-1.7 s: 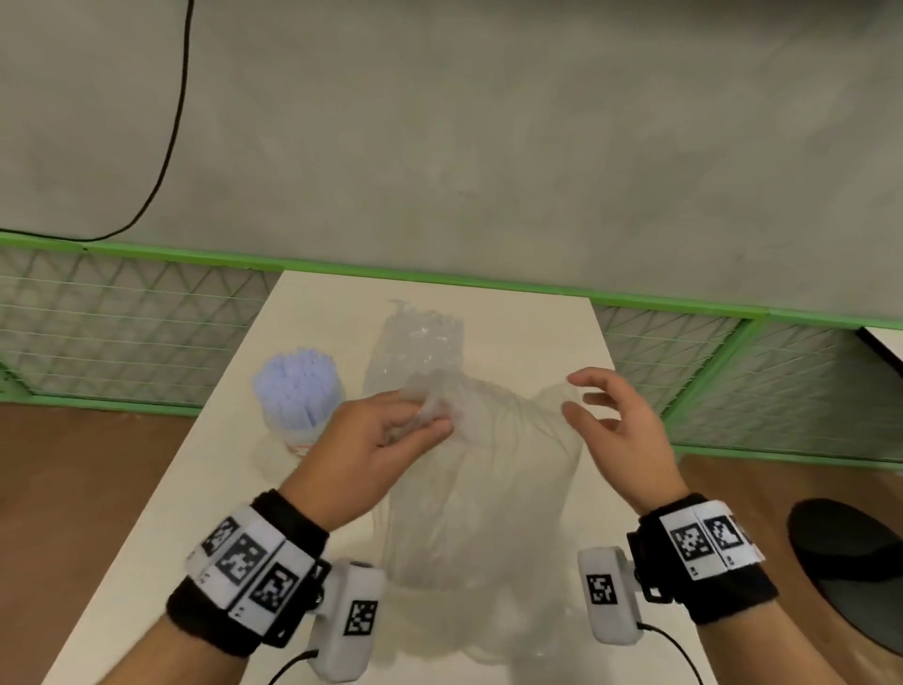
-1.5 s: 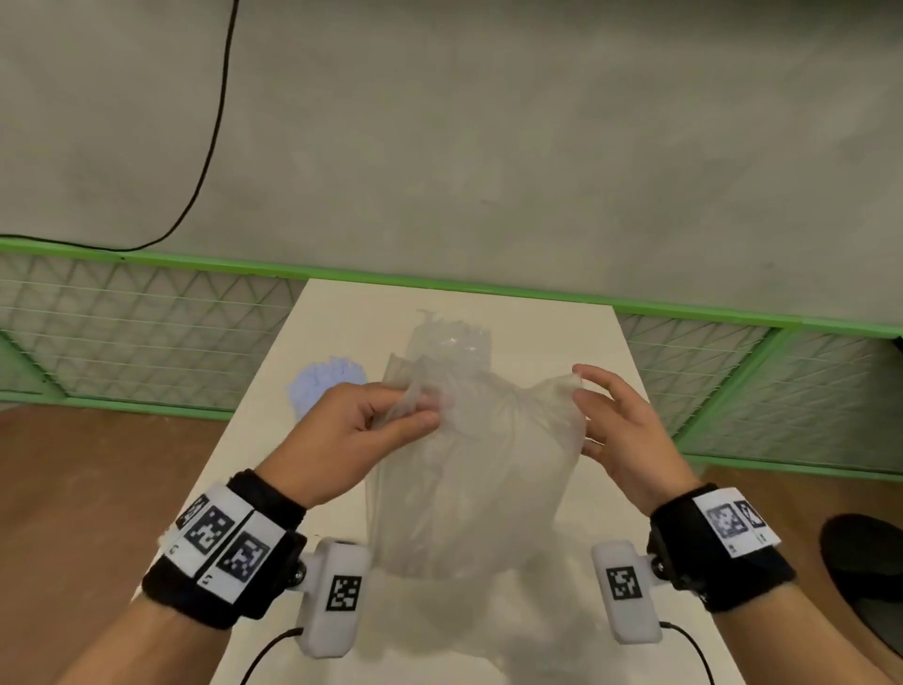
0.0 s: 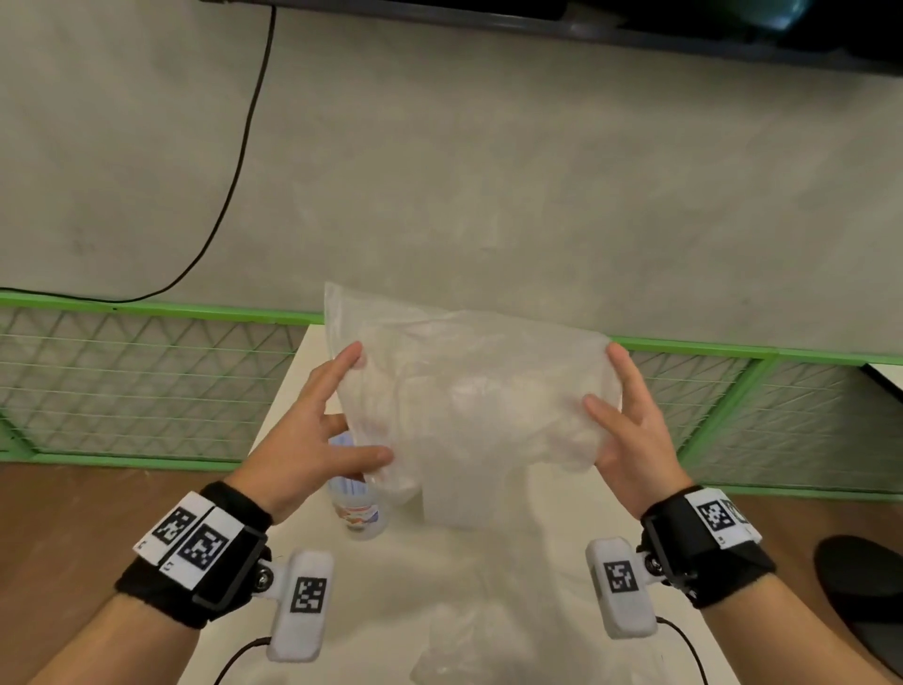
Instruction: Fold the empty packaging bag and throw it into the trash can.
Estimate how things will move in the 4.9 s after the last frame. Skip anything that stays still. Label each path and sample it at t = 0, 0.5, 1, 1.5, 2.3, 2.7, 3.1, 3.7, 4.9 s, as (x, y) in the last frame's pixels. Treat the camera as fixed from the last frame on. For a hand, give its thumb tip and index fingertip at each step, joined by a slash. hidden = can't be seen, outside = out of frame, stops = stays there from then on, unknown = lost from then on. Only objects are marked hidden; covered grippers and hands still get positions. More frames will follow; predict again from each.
translucent plastic bag: (473, 395) (478, 415) (461, 402) (483, 425) (509, 477) (505, 456) (491, 442) (461, 395) (497, 506)
left hand: (394, 458)/(366, 345) (409, 510)/(413, 359) (481, 457)/(435, 354) (438, 464)/(418, 348) (412, 441)/(423, 450) (446, 476)/(446, 448) (464, 490)/(450, 405) (452, 463)/(390, 367) (475, 502)/(477, 489)
right hand: (583, 403)/(606, 347) (512, 439)/(602, 353) (520, 441)/(501, 354) (525, 430)/(527, 394) (564, 430)/(558, 436) (562, 420)/(559, 429) (592, 364)/(541, 357) (577, 421)/(520, 416) (523, 503)/(519, 501)

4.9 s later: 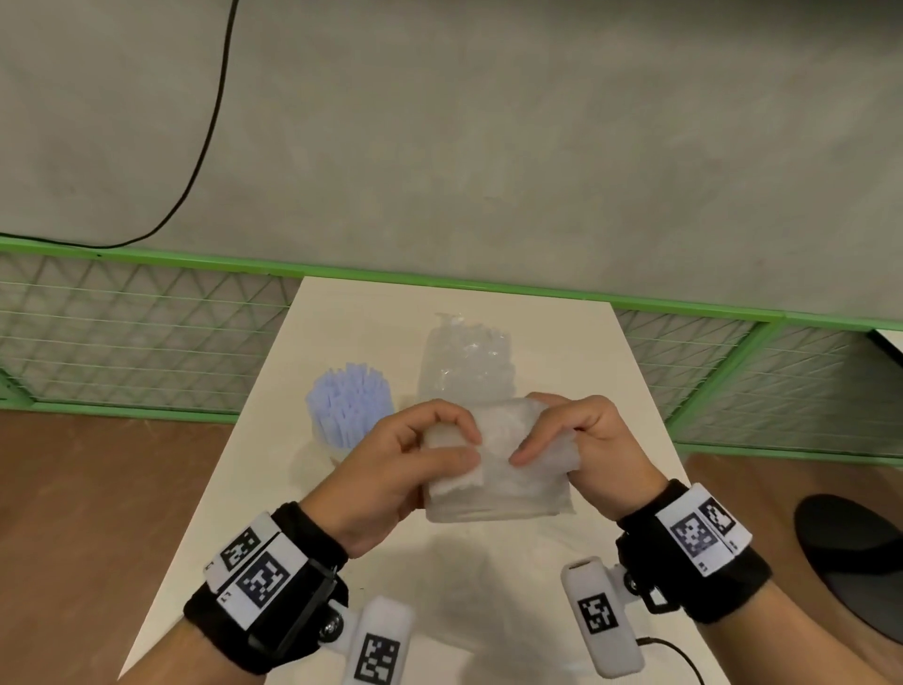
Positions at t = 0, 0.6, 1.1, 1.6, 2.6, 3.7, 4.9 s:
translucent plastic bag: (498, 463) (500, 443) (497, 450) (377, 514) (391, 467) (419, 538) (502, 584)
translucent plastic bag: (515, 586) (515, 586) (515, 586) (532, 581) (493, 517) (613, 562) (667, 591)
left hand: (476, 460)/(478, 446) (499, 483)/(527, 394) (485, 490)/(514, 413) (357, 554)/(376, 506) (442, 475)/(421, 465) (450, 480)/(462, 483) (597, 534)/(572, 493)
right hand: (524, 460)/(521, 459) (536, 351)/(529, 408) (535, 370)/(528, 411) (475, 640)/(480, 601) (568, 405)/(553, 408) (613, 366)/(602, 378) (611, 353)/(598, 363)

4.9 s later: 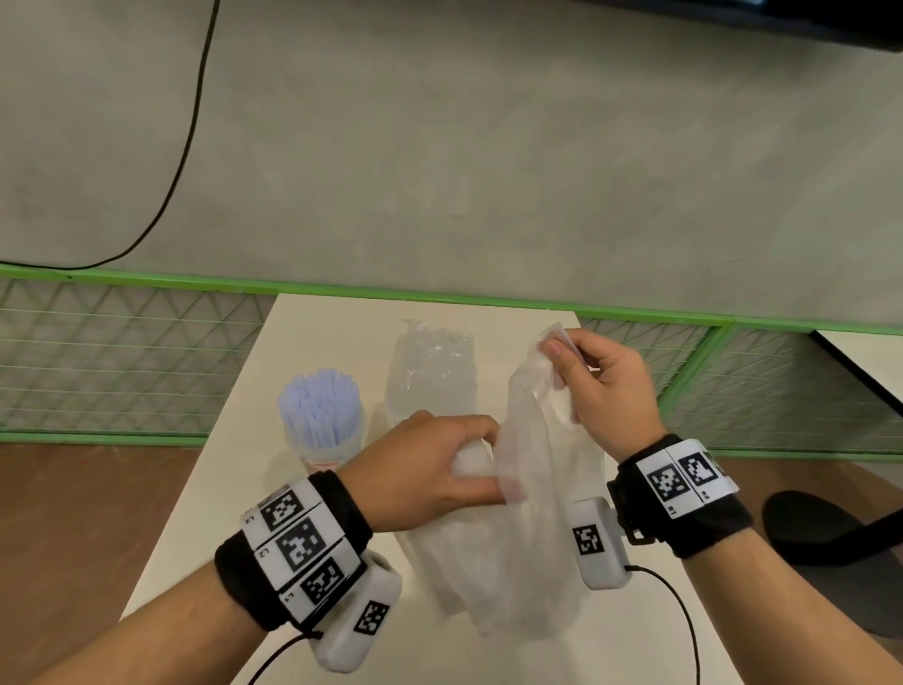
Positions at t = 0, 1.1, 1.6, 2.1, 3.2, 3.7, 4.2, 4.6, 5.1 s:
translucent plastic bag: (451, 544) (408, 579) (418, 569) (348, 519) (356, 498) (391, 487) (395, 483) (406, 479) (405, 464)
translucent plastic bag: (543, 487) (535, 458) (543, 449) (454, 405) (494, 445) (480, 384) (470, 353) (439, 359) (408, 351)
left hand: (531, 492)/(515, 463) (484, 515)/(502, 515) (486, 478)/(490, 497) (384, 441)/(402, 452) (373, 431)/(392, 434) (383, 402)/(408, 429) (405, 416)/(410, 432) (428, 408)/(439, 415) (427, 403)/(432, 381)
right hand: (550, 341)/(538, 350) (606, 308)/(596, 336) (623, 303)/(614, 324) (526, 397)/(514, 385) (563, 416)/(560, 373) (558, 385)/(542, 342) (513, 428)/(534, 311) (496, 411)/(506, 313) (469, 416)/(471, 305)

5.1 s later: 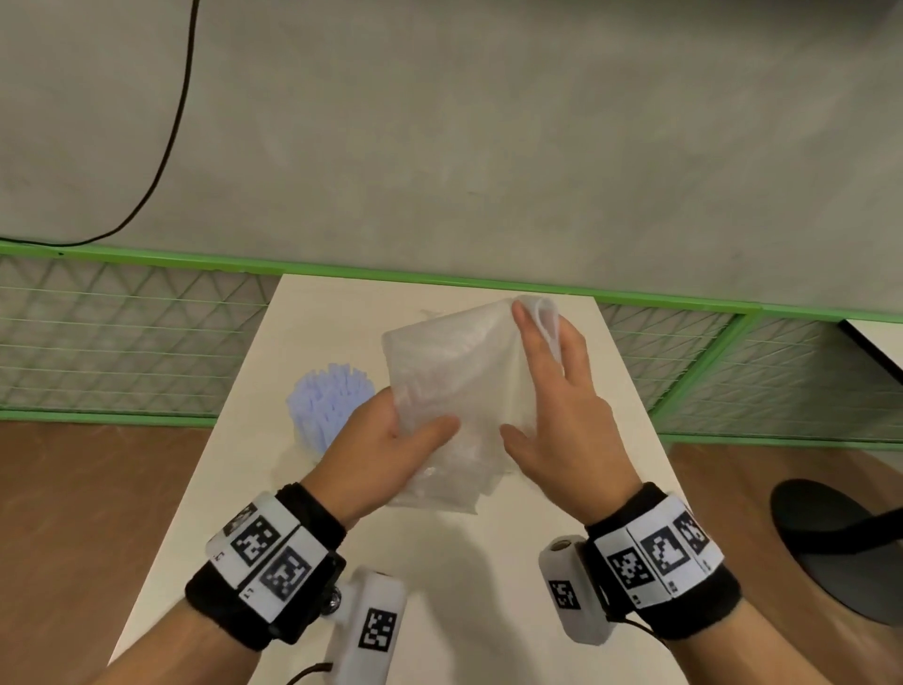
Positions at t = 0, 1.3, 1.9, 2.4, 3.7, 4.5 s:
translucent plastic bag: (435, 487) (463, 564) (459, 512) (470, 509) (472, 484) (456, 457)
translucent plastic bag: (466, 388) (493, 419) (495, 459) (492, 464) (474, 458) (462, 428)
left hand: (460, 418)/(464, 391) (468, 424)/(493, 457) (443, 499)/(454, 413) (446, 412)/(484, 433) (462, 488)/(459, 395) (469, 442)/(438, 367)
right hand: (504, 430)/(512, 306) (462, 421)/(451, 400) (503, 434)/(491, 409) (481, 443)/(463, 411) (491, 412)/(489, 424) (495, 391)/(489, 369)

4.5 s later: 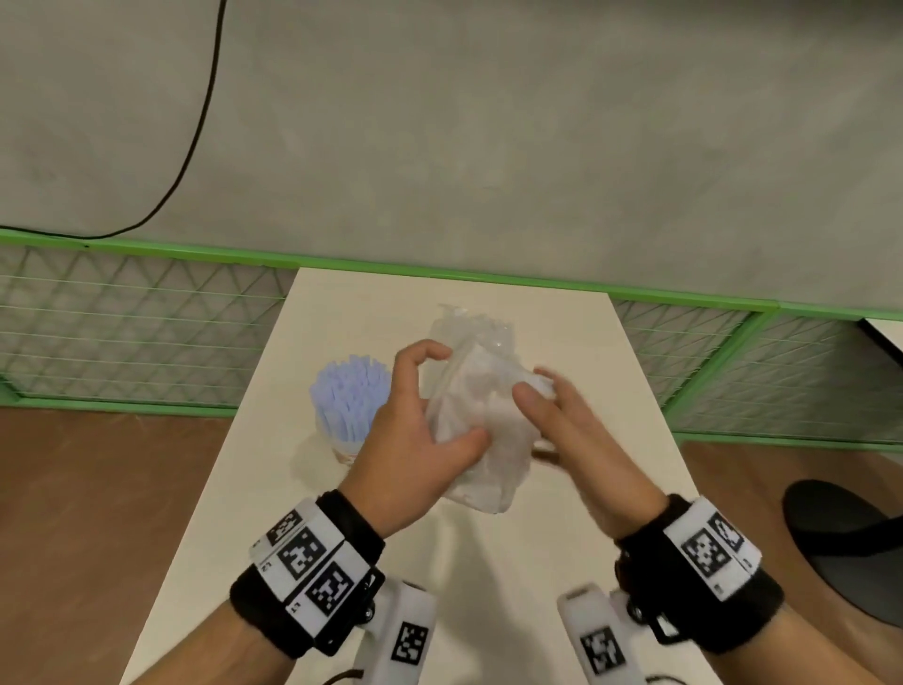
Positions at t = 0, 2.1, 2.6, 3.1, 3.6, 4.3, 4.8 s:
translucent plastic bag: (480, 445) (656, 662) (656, 662) hidden hidden hidden hidden
translucent plastic bag: (485, 417) (659, 660) (659, 660) hidden hidden hidden hidden
cup of blue straws: (350, 405) (350, 405) (350, 405) (350, 405) (366, 404) (431, 373) (430, 296)
clear container of wrapped straws: (470, 336) (470, 336) (470, 336) (470, 336) (464, 360) (599, 304) (537, 216)

